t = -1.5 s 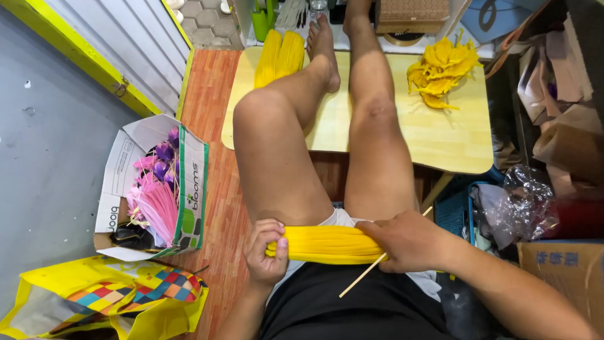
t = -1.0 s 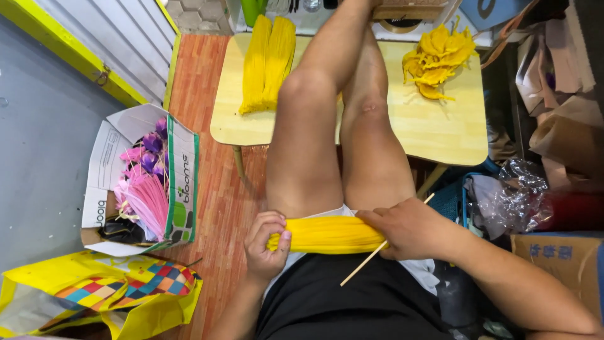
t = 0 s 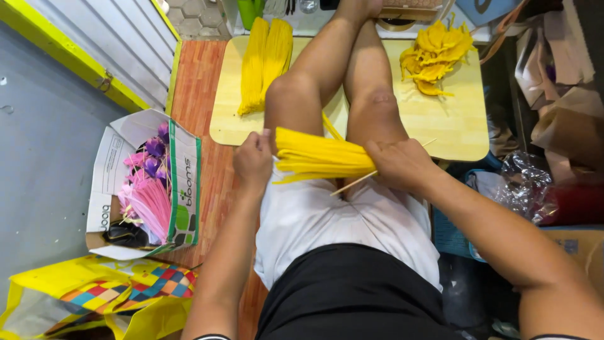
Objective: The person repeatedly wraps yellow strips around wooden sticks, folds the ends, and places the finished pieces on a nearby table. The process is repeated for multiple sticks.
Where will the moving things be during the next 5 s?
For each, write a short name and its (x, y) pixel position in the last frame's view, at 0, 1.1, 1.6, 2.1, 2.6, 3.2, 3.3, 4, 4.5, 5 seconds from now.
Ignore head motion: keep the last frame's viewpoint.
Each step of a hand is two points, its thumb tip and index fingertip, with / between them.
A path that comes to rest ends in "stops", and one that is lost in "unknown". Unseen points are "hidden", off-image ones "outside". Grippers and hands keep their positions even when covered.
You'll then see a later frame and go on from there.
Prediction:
bundle of yellow pipe cleaners: (340, 159) (344, 212) (349, 213) (344, 215) stops
thin wooden stick: (383, 168) (384, 217) (383, 178) (387, 188) (383, 202) (393, 197) (401, 196) (406, 172) (402, 146) (406, 127)
pair of yellow pipe cleaners: hidden hidden hidden hidden hidden hidden hidden (348, 154) (361, 128) (368, 115)
left hand: (266, 132)/(260, 150) (310, 177)/(310, 170) (311, 180)/(317, 176) (322, 200)/(326, 192) (338, 215)/(334, 202) (337, 214)/(335, 192) (335, 212)/(333, 190) (333, 194)/(330, 192) (330, 159)/(331, 160) (336, 150)/(324, 158)
right hand: (376, 174)/(377, 154) (366, 239)/(356, 188) (376, 185)/(367, 173) (383, 194)/(381, 190) (378, 212)/(379, 205) (390, 208)/(401, 211) (396, 205)/(402, 207) (393, 183)/(389, 183) (393, 155)/(393, 158) (405, 135)/(398, 132)

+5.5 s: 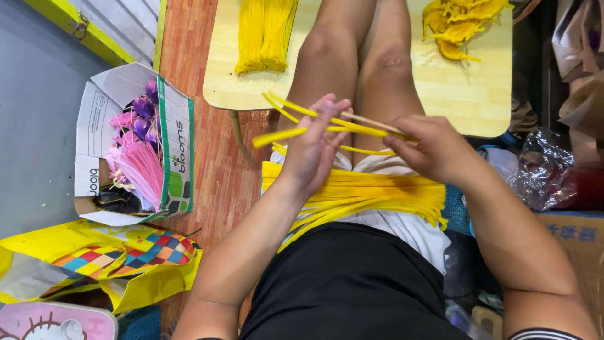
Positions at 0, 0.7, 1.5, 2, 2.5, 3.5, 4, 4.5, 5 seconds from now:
thin wooden stick: (396, 131) (385, 143) (386, 164) (412, 195) (426, 121) (425, 45) (424, 83) (424, 89) (424, 89)
pair of yellow pipe cleaners: (354, 127) (339, 109) (328, 123) (361, 160) (375, 137) (333, 103) (332, 107) (347, 102) (345, 101)
left hand: (324, 103)/(332, 98) (303, 52)/(325, 83) (246, 40)/(265, 86) (279, 60)/(295, 63) (332, 58)/(338, 71) (309, 54)/(311, 66) (310, 56)/(311, 66) (335, 54)/(332, 65) (334, 46)/(329, 60)
right hand: (388, 137)/(387, 138) (370, 155)/(367, 159) (375, 170)/(377, 185) (417, 213)/(375, 199) (400, 134)/(391, 130) (436, 48)/(424, 56) (432, 90)/(429, 93) (373, 124)/(350, 139) (355, 144)/(346, 144)

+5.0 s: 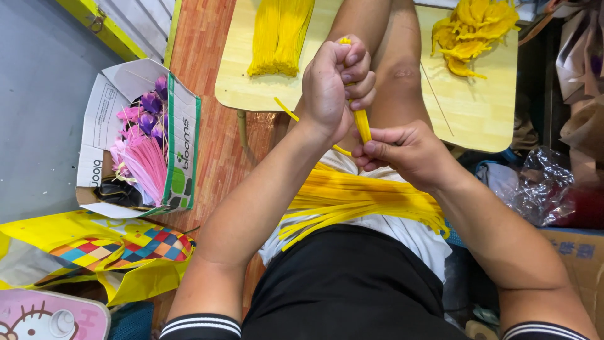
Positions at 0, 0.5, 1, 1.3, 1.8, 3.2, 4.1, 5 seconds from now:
pair of yellow pipe cleaners: (358, 106) (366, 120) (375, 107) (390, 104) (385, 106) (384, 106) (350, 102) (384, 77)
single yellow pipe cleaner: (337, 148) (337, 148) (337, 148) (337, 148) (337, 148) (337, 148) (337, 149) (414, 115)
left hand: (352, 53)/(346, 65) (360, 61)/(351, 75) (385, 73)/(386, 88) (396, 92)/(414, 100) (391, 99)/(397, 108) (389, 92)/(396, 98) (347, 103)/(346, 116) (384, 87)/(403, 82)
right hand: (364, 149)/(354, 148) (394, 118)/(377, 122) (375, 135)/(372, 127) (375, 124)/(374, 127) (379, 126)/(396, 146) (381, 127)/(379, 116) (379, 170)/(375, 156) (410, 117)/(420, 135)

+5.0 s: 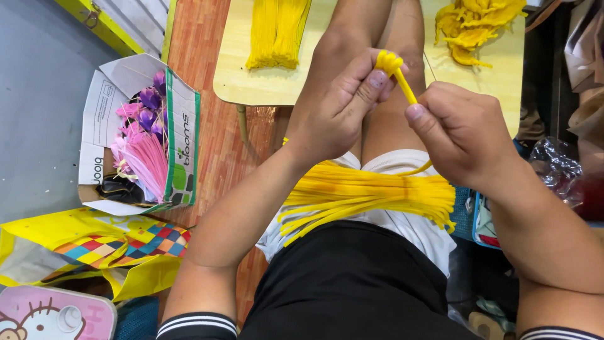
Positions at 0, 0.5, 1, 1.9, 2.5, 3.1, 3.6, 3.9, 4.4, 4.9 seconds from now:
pair of yellow pipe cleaners: (385, 66) (383, 66) (397, 74) (388, 140) (387, 143) (390, 138) hidden hidden hidden hidden
single yellow pipe cleaner: (415, 106) (418, 98) (436, 99) (420, 159) (416, 164) (419, 152) (392, 138) (370, 117) (408, 174) (400, 165)
left hand: (385, 77)/(405, 71) (383, 77)/(399, 78) (398, 85)/(407, 91) (380, 135)/(403, 128) (381, 141)/(397, 135) (386, 138)/(405, 128) (353, 112)/(367, 103) (307, 81)/(322, 86) (390, 139)/(376, 146) (393, 139)/(373, 147)
right hand: (412, 108)/(423, 126) (413, 99)/(425, 118) (419, 80)/(420, 83) (398, 138)/(397, 145) (396, 145)/(394, 151) (394, 139)/(399, 141) (395, 147)/(403, 131) (471, 132)/(476, 129) (407, 93)/(411, 79) (403, 94)/(397, 98)

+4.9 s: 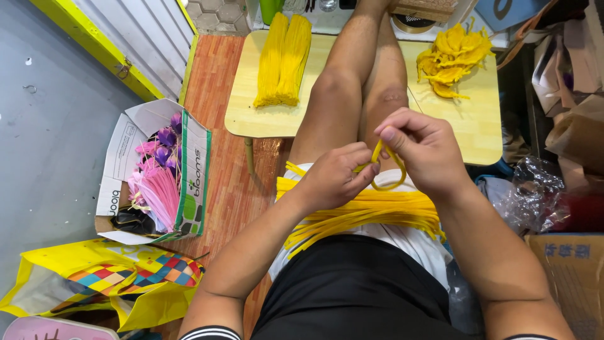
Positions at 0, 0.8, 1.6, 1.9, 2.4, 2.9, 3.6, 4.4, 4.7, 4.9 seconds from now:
single yellow pipe cleaner: (387, 185) (422, 125) (418, 132) (407, 128) (377, 127) (395, 132) (396, 219) (396, 150) (383, 144) (386, 144)
left hand: (379, 163)/(363, 172) (390, 150)/(396, 161) (380, 158)/(379, 169) (364, 150)/(359, 159) (354, 137)/(354, 134) (363, 141)/(369, 129) (382, 202)/(372, 221) (378, 156)/(368, 162) (371, 145)/(373, 151) (364, 144)/(372, 139)
right hand: (384, 126)/(379, 130) (516, 50)/(495, 55) (502, 62)/(488, 66) (407, 104)/(431, 86) (384, 129)/(397, 137) (379, 135)/(379, 153) (390, 210)/(384, 207) (380, 150)/(383, 151) (394, 132)/(401, 132) (383, 144)/(385, 142)

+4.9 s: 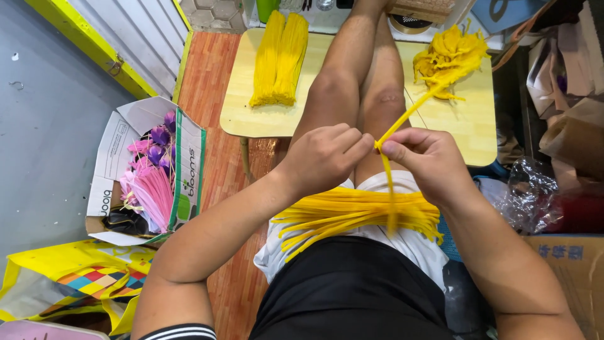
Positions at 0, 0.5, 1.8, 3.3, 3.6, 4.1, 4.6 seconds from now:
pair of yellow pipe cleaners: (375, 144) (374, 133) (423, 126) stops
single yellow pipe cleaner: (384, 144) (382, 130) (438, 122) stops
left hand: (363, 144)/(370, 139) (373, 131)/(380, 143) (351, 201)/(350, 200) (335, 100)/(352, 97) (318, 90)/(339, 70) (321, 105)/(314, 99) (308, 109)/(304, 102)
right hand: (382, 144)/(383, 142) (383, 134)/(386, 127) (383, 203)/(379, 198) (381, 174)/(379, 163) (382, 172)/(381, 158) (392, 164)/(390, 155) (389, 173)/(385, 165)

